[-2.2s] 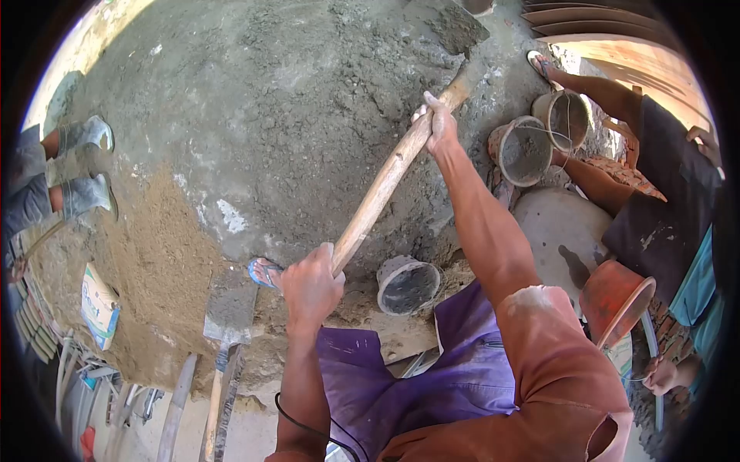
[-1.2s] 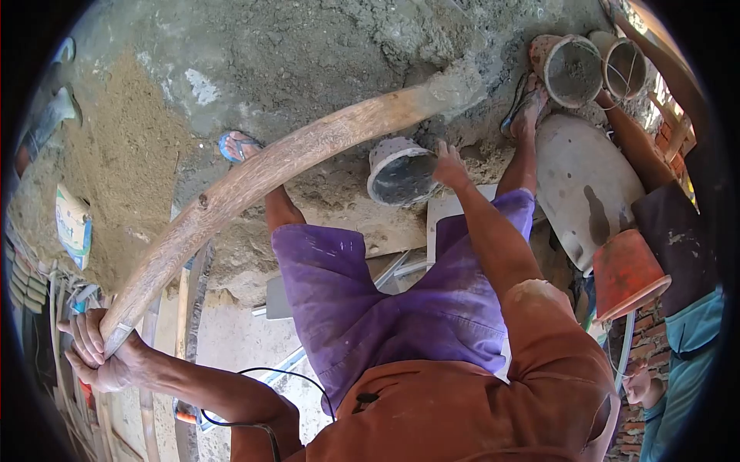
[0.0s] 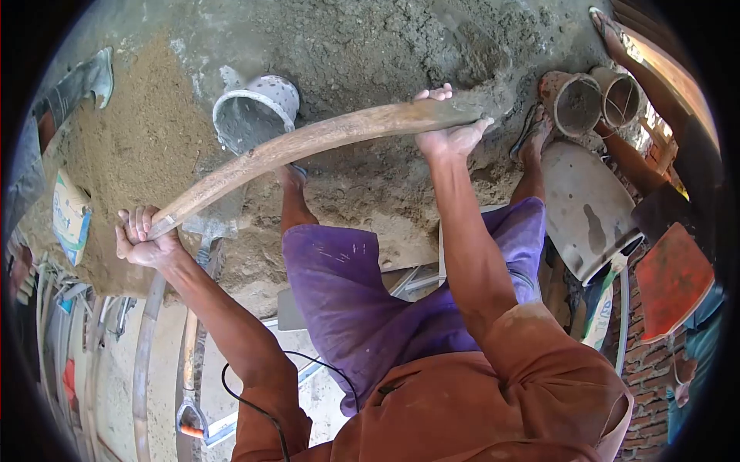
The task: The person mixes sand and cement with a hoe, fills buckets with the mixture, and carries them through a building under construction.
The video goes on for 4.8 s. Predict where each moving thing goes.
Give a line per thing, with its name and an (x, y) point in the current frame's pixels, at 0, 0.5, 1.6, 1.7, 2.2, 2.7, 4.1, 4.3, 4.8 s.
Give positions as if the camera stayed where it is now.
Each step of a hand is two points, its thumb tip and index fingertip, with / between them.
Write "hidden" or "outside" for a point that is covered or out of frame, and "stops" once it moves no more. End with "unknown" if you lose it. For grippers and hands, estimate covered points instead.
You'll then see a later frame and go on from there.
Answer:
hoe with long wooden handle: (335, 132) (325, 237) (406, 159) (409, 146) (330, 158) (363, 132) (262, 56) (307, 82) (436, 114)
left hand: (115, 226)/(120, 219) (123, 202)/(124, 198) (421, 27)/(402, 29) (459, 28)/(441, 33) (120, 268)/(124, 274) (253, 280)/(258, 276) (99, 194)/(104, 197) (180, 240)/(182, 238) (529, 260)/(521, 266)
right hand: (493, 112)/(454, 84) (425, 209)/(415, 211) (457, 168)/(454, 169) (462, 145)/(459, 148) (473, 95)/(463, 99) (410, 40)/(409, 44) outside outside (362, 27)/(373, 35)

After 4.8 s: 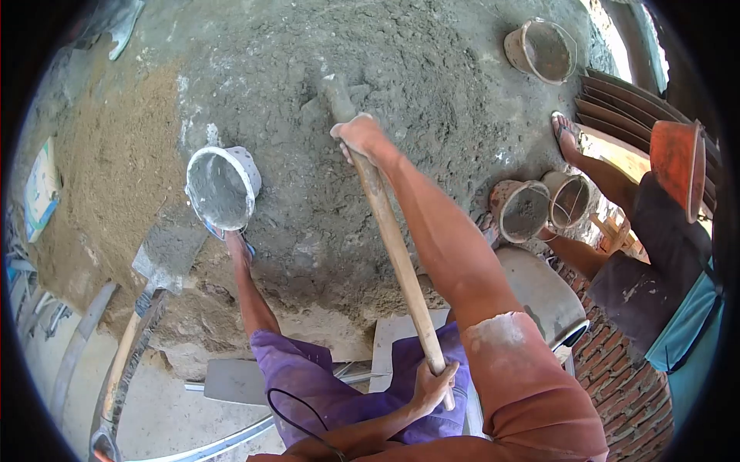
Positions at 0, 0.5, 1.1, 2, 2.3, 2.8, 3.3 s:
hoe with long wooden handle: (384, 219) (456, 193) (252, 264) (337, 333) (344, 349) (392, 343) (392, 343)
left hand: (459, 359)/(450, 365) (415, 348)/(401, 337) (181, 374)/(177, 372) (226, 428)/(217, 424) (299, 456)/(280, 435) (237, 418)/(217, 389) (245, 390)/(232, 374)
right hand: (335, 127)/(343, 136) (461, 70)/(462, 79) (293, 173)/(292, 178) (399, 230)/(397, 237) (356, 286)/(357, 287) (368, 298)/(374, 278) (226, 210)/(234, 199)

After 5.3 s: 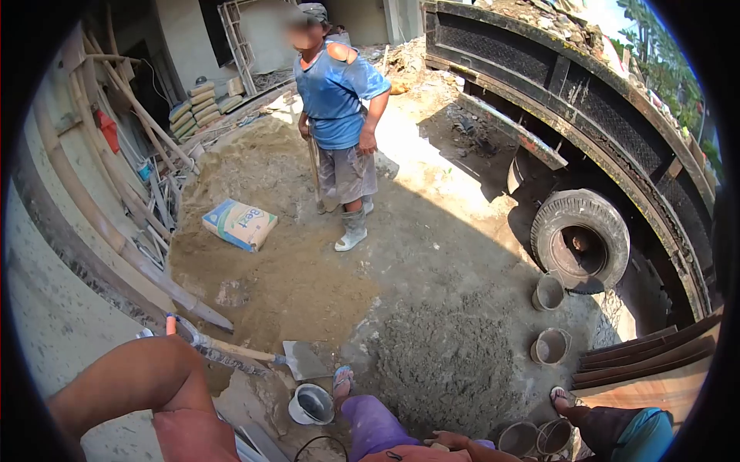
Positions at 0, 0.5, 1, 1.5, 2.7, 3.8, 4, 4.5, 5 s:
hoe with long wooden handle: hidden outside (412, 439) (411, 433) (421, 443) (422, 437) (423, 437) (427, 441) hidden
right hand: (431, 447)/(425, 447) (396, 450)/(396, 453) (430, 434)/(424, 431) (450, 458)/(453, 459) (439, 457)/(438, 454) (456, 456)/(455, 453) (457, 456)/(455, 454) (464, 448)/(466, 449) (466, 451)/(466, 450)

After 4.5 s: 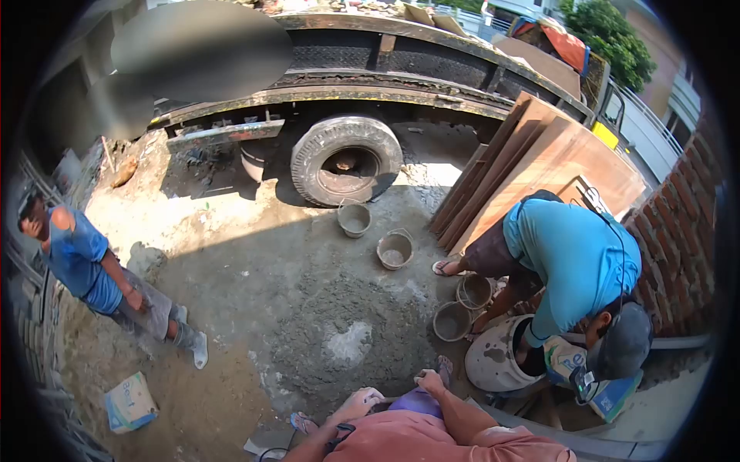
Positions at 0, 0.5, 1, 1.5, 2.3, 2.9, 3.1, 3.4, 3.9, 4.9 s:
hoe with long wooden handle: (390, 400) hidden hidden hidden (368, 407) (370, 411) (359, 418) (332, 420) (329, 362) (370, 365)
left hand: (379, 397)/(381, 396) (374, 405)/(374, 402) (372, 408)/(371, 404) (374, 416)/(375, 412) (371, 416)/(374, 413) (359, 419)/(361, 415) (330, 425)/(331, 422) (269, 448)/(274, 443) (359, 423)/(352, 422) (398, 428)/(391, 427)
right hand: (415, 378)/(419, 376) (420, 376)/(422, 374) (428, 363)/(428, 360) (421, 378)/(416, 378) (405, 392)/(402, 391) (384, 403)/(387, 409) (376, 402)/(376, 410) (357, 401)/(359, 402) (313, 337)/(315, 336) (359, 349)/(361, 348)

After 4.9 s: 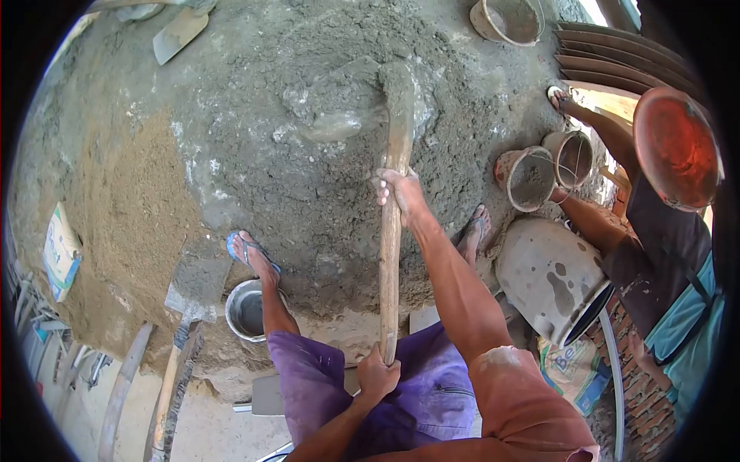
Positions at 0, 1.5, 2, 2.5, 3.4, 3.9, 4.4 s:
hoe with long wooden handle: (392, 214) (365, 248) (395, 178) (447, 263) (249, 320) (250, 253) (324, 256)
left hand: (395, 357)/(385, 346) (404, 395)/(399, 393) (339, 311)/(337, 292) (350, 387)/(345, 370) unknown
right hand: (380, 169)/(384, 167) (347, 214)/(365, 195) (411, 107)/(418, 111) (469, 197)/(476, 199) (363, 282)/(354, 290) (304, 259)/(300, 262) (362, 289)/(358, 290)

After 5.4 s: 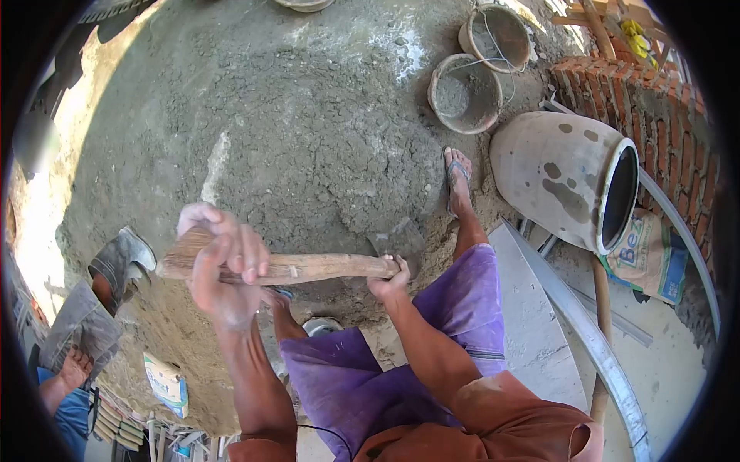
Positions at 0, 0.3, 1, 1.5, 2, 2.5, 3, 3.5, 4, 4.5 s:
hoe with long wooden handle: (312, 268) (264, 263) (263, 260) (373, 141) (279, 264) (287, 263) (250, 212) (368, 169) (319, 238) (311, 185)
left hand: (213, 233)/(213, 214) (53, 299)/(47, 248) (132, 336)/(128, 323) (339, 254)/(339, 259) (271, 384)/(263, 378) (313, 393)/(309, 392) (333, 329)/(332, 337) (345, 315)/(334, 312) (355, 384)/(349, 382) (362, 312)/(348, 308)
right hand: (397, 253)/(391, 254) (367, 224)/(358, 228) (359, 188)/(352, 193) (386, 41)/(388, 49) (289, 176)/(294, 180) (270, 215)/(277, 214) (215, 145)/(228, 139) (375, 80)/(378, 85) (285, 174)/(292, 172) (284, 119)/(292, 122)

